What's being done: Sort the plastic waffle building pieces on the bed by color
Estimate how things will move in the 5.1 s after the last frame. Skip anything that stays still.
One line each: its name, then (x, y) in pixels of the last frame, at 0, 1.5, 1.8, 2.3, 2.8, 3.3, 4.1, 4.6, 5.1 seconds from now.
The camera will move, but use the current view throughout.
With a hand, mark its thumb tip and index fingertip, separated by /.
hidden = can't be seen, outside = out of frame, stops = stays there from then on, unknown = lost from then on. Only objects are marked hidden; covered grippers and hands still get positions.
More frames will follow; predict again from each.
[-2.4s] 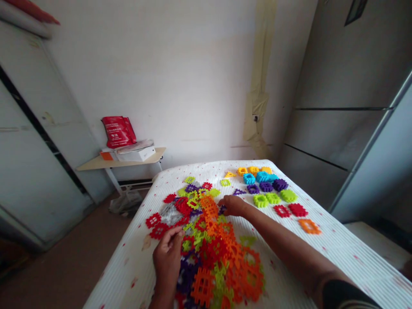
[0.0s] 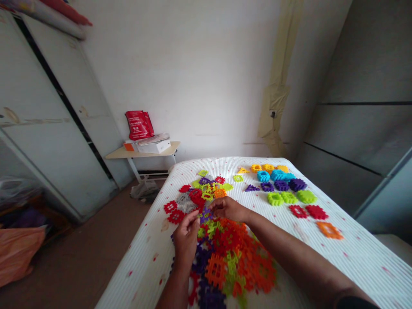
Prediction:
purple triangular waffle piece: (206, 213) (249, 188) stops
purple square waffle piece: hidden hidden hidden (201, 243) (205, 229) (224, 232) (266, 185) stops
left hand: (199, 219)/(198, 213) (201, 219)/(197, 214) (197, 219)/(195, 214) (199, 244)/(201, 243) (199, 230)/(197, 228) (214, 240)/(221, 242) (207, 231)/(210, 228) (206, 231)/(209, 229) (199, 222)/(202, 220)
right hand: (214, 216)/(208, 215) (252, 191)/(247, 185) (252, 191)/(247, 187) (248, 195)/(242, 188) (228, 223)/(224, 215) (225, 252)/(220, 238) (269, 190)/(264, 181) (268, 191)/(262, 182) (254, 194)/(249, 187)

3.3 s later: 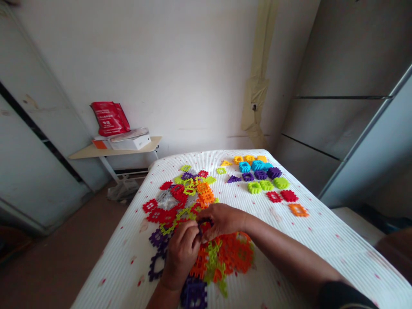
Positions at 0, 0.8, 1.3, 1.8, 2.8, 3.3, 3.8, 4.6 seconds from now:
purple square waffle piece: (203, 225) (247, 175) stops
purple square lattice waffle piece: (187, 176) (187, 176) (187, 176) (187, 176) (188, 176) (189, 176) (200, 192) (227, 200)
left hand: (194, 233)/(200, 234) (186, 226)/(189, 223) (186, 226)/(189, 223) (178, 218)/(181, 215) (185, 179)/(184, 178) (187, 176)/(186, 176) (191, 194)/(193, 195) (207, 214)/(211, 209)
right hand: (204, 243)/(200, 231) (249, 180)/(244, 171) (249, 181)/(243, 173) (235, 185)/(231, 179) (227, 201)/(227, 204) (227, 201)/(227, 203) (228, 200)/(226, 202) (232, 207)/(224, 194)

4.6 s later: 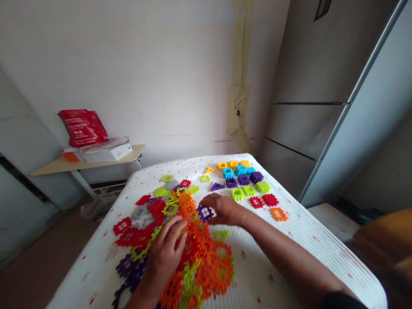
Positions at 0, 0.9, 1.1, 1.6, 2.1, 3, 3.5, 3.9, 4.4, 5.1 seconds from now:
purple square lattice waffle piece: (205, 213) (243, 177) stops
purple square frame waffle piece: hidden hidden hidden hidden hidden (175, 185) (183, 205) (190, 218) (224, 179) (227, 180)
left hand: (182, 232)/(187, 226) (168, 237)/(169, 234) (167, 238)/(169, 234) (165, 238)/(169, 235) (163, 201)/(168, 200) (177, 190)/(174, 188) (180, 205)/(176, 206) (187, 218)/(183, 220) (174, 228)/(171, 226) (173, 229)/(171, 229)
right hand: (212, 220)/(203, 206) (247, 184)/(242, 177) (246, 184)/(242, 177) (246, 183)/(242, 177) (219, 210)/(217, 209) (216, 213)/(216, 216) (216, 210)/(214, 210) (194, 229)/(189, 212) (227, 187)/(222, 178) unknown

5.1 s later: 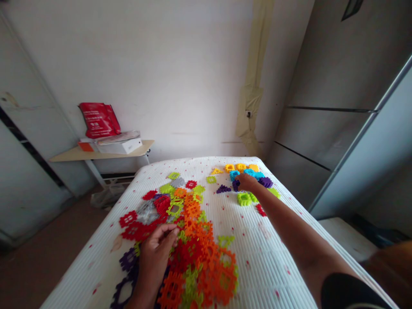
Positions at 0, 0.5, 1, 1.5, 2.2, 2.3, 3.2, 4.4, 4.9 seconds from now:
purple triangular waffle piece: hidden hidden hidden (163, 198) (165, 197) (165, 194) (188, 235) (221, 185) (223, 187)
left hand: (178, 229)/(175, 229) (145, 224)/(144, 222) (153, 200)/(155, 198) (161, 201)/(161, 202) (159, 198)/(161, 197) (159, 197)/(161, 195) (182, 235)/(179, 226) (174, 229)/(173, 224) (175, 229)/(174, 225)

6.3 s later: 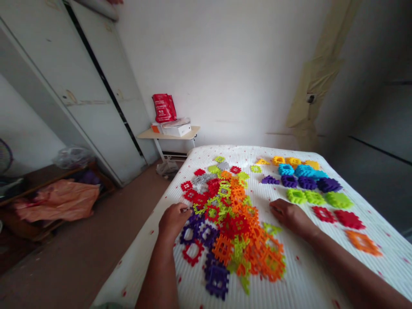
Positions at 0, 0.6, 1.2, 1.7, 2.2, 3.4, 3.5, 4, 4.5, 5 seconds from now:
purple square lattice waffle piece: (192, 220) (202, 220) (204, 222) (202, 210) (223, 209) (307, 179) stops
purple round-hole waffle piece: hidden hidden hidden hidden hidden hidden hidden (201, 226) (197, 224) (202, 218)
left hand: (190, 211)/(189, 210) (194, 214)/(191, 214) (199, 214)/(194, 216) (197, 206)/(193, 205) (218, 210)/(214, 210) (214, 207)/(211, 204) (215, 206)/(211, 204) (203, 204)/(201, 203) (201, 224)/(198, 218) (199, 214)/(195, 206)
right hand: (274, 209)/(269, 210) (274, 207)/(272, 211) (273, 206)/(271, 210) (273, 206)/(270, 210) (228, 222)/(225, 201) (310, 185)/(302, 176) (310, 186)/(302, 176) (310, 184)/(303, 173) (286, 213)/(281, 208) (280, 213)/(279, 219)

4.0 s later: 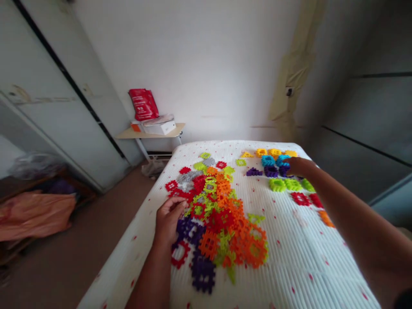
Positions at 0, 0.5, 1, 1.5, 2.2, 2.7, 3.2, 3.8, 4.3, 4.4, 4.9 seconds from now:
purple round-hole waffle piece: (184, 227) (181, 225) (185, 218) (208, 201) (222, 195) (234, 211) (238, 214) (270, 167) stops
left hand: (186, 204)/(184, 203) (186, 224)/(182, 218) (183, 215)/(179, 207) (204, 206)/(198, 196) (220, 203)/(218, 198) (221, 209)/(230, 209) (226, 210)/(235, 208) (223, 206)/(227, 204) (224, 207)/(228, 205) (223, 207)/(227, 205) (190, 200)/(190, 195)
right hand: (287, 173)/(282, 164) (268, 202)/(263, 198) (262, 204)/(262, 208) (262, 203)/(262, 208) (263, 203)/(261, 207) (258, 203)/(255, 197) (239, 227)/(232, 207) (273, 175)/(270, 166) (273, 175)/(269, 166) (273, 175)/(269, 166) (269, 173)/(264, 164)

